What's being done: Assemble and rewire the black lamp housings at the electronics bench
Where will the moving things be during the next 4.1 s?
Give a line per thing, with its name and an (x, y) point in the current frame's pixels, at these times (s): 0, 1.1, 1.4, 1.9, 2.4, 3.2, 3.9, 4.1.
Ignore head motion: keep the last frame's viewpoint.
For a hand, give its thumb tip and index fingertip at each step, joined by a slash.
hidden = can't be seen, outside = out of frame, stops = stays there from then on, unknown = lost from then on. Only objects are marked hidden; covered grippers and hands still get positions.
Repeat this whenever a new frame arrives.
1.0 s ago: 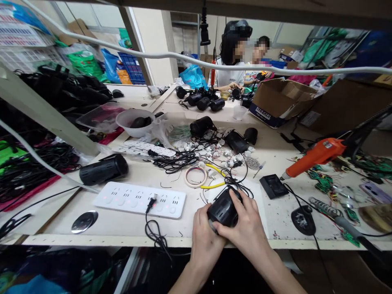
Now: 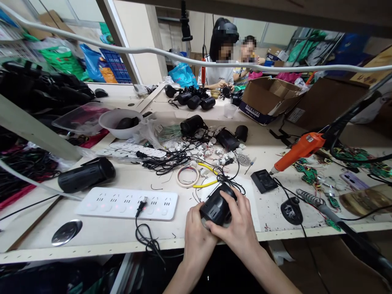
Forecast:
black lamp housing half with wiring: (211, 219) (218, 207) (217, 203) (221, 204) (217, 200) (199, 201) stops
black lamp housing cover: (218, 204) (226, 165) stops
left hand: (209, 222)/(203, 204) (216, 222)/(204, 200) (213, 218)/(206, 194) (210, 221)/(210, 194) (214, 214)/(205, 192) (205, 213)/(182, 199) (203, 216)/(184, 200) (202, 219)/(185, 201)
right hand: (213, 218)/(221, 192) (218, 173)/(229, 157) (215, 172)/(225, 156) (220, 171)/(227, 158) (241, 199)/(238, 200) (260, 188)/(263, 178) (271, 172)/(279, 174) (270, 166)/(279, 167)

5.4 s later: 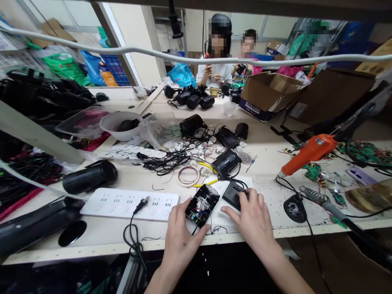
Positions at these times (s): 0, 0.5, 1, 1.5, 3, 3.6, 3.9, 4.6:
black lamp housing half with wiring: (202, 205) (201, 205) (202, 204) (212, 198) (203, 195) stops
orange electric screwdriver: (308, 154) (308, 154) (308, 154) (308, 154) (304, 141) (309, 150) (327, 155) (326, 159)
round silver LED module: hidden hidden (211, 198) (239, 195) (237, 197) stops
left hand: (203, 221)/(189, 199) (202, 218)/(189, 200) (210, 213)/(192, 199) (230, 213)/(215, 192) (237, 204)/(236, 186) (238, 203)/(238, 191) stops
right hand: (223, 203)/(236, 198) (207, 204)/(208, 212) (219, 207)/(216, 210) (248, 203)/(242, 203) (277, 147)/(287, 144) (326, 155)/(271, 149) (340, 165)/(272, 153) (343, 182)/(269, 163)

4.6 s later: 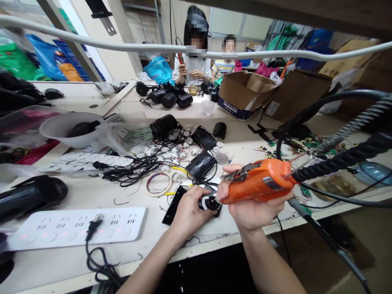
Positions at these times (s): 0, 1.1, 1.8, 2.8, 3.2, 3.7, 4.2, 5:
black lamp housing half with wiring: (173, 206) (173, 206) (184, 198) (185, 200) (173, 212) stops
orange electric screwdriver: (257, 182) hidden (279, 186) (268, 182) (288, 192) hidden hidden (260, 185)
round silver LED module: (208, 203) hidden (209, 201) (209, 201) (205, 197) (201, 192) (197, 187) (212, 199)
round glossy black disc: (211, 203) (210, 202) (191, 207) (198, 227) stops
left hand: (213, 210)/(212, 199) (216, 210)/(215, 197) (199, 216)/(194, 197) (203, 229)/(202, 216) (233, 205)/(230, 211) (230, 220)/(216, 197) (196, 188)/(201, 181) (196, 207)/(205, 195)

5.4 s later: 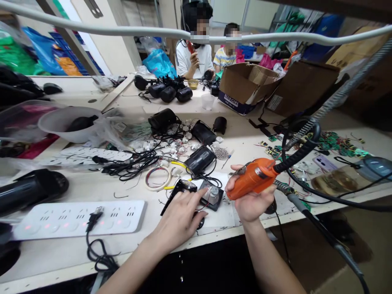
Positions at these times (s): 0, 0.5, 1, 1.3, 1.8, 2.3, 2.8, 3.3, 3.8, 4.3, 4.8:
orange electric screwdriver: (252, 179) (260, 179) (262, 183) (263, 180) (254, 176) (246, 168) (244, 174) (251, 176) (250, 175) (242, 174) (242, 168)
left hand: (202, 208)/(206, 190) (206, 199)/(216, 188) (208, 200)/(216, 187) (207, 198)/(214, 182) (211, 194)/(215, 189) (216, 192)/(214, 190) (210, 192)/(215, 187) (206, 196)/(208, 195) (213, 197)/(213, 184) (213, 194)/(212, 180) (215, 194)/(211, 180)
right hand: (276, 184)/(233, 169) (286, 186)/(238, 168) (297, 199)/(247, 169) (289, 191)/(238, 167) (281, 183)/(234, 165) (267, 173)/(225, 165) (273, 180)/(227, 164) (279, 186)/(229, 165) (276, 182)/(227, 166) (262, 178)/(225, 167) (263, 171)/(222, 164)

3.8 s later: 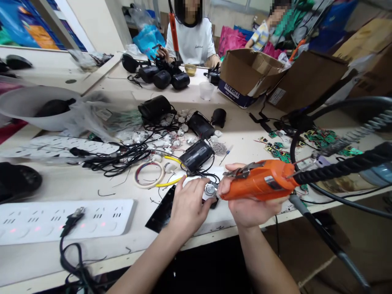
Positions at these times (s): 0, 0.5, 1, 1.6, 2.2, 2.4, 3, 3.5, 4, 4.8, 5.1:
orange electric screwdriver: (258, 181) (251, 180) (250, 173) (238, 166) (236, 166) (227, 165) (231, 160) (261, 161) (262, 171) (249, 169) (248, 169)
left hand: (210, 197)/(210, 183) (210, 193)/(209, 178) (212, 193)/(208, 179) (207, 193)/(204, 174) (207, 192)/(205, 176) (206, 192)/(206, 180) (207, 191)/(204, 189) (211, 192)/(207, 185) stops
right hand: (293, 193)/(231, 168) (277, 188)/(229, 170) (277, 179)/(225, 166) (260, 173)/(212, 158) (256, 171)/(218, 158) (253, 171)/(207, 166) (260, 164)/(206, 156) (293, 168)/(223, 154) (294, 176)/(233, 165) (275, 167)/(226, 163) (270, 167)/(227, 162)

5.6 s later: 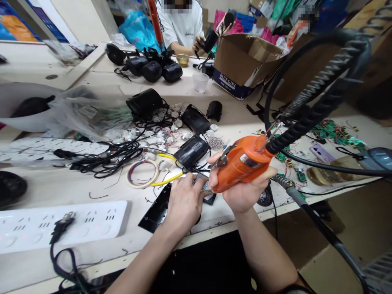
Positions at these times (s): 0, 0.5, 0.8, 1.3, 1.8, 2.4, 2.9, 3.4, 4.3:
black lamp housing half with wiring: (156, 209) (156, 209) (156, 209) (156, 209) (156, 209) (156, 209) (156, 209) (154, 227) (158, 219)
orange electric screwdriver: (242, 163) (242, 162) (236, 155) (227, 157) (221, 153) (213, 145) (255, 146) (276, 132) (276, 132)
left hand: (204, 188)/(207, 182) (203, 188)/(205, 182) (202, 190)/(199, 172) (201, 189)/(200, 175) (201, 189)/(200, 180) (203, 190)/(198, 178) (198, 188)/(198, 175) (156, 218)/(157, 209) (164, 235)/(155, 215)
right hand: (268, 161)/(221, 159) (286, 164)/(214, 166) (282, 157)/(203, 155) (262, 156)/(200, 160) (250, 153)/(200, 159) (240, 136)/(192, 151) (283, 147)/(242, 137) (228, 185)/(229, 177) (204, 190)/(204, 185)

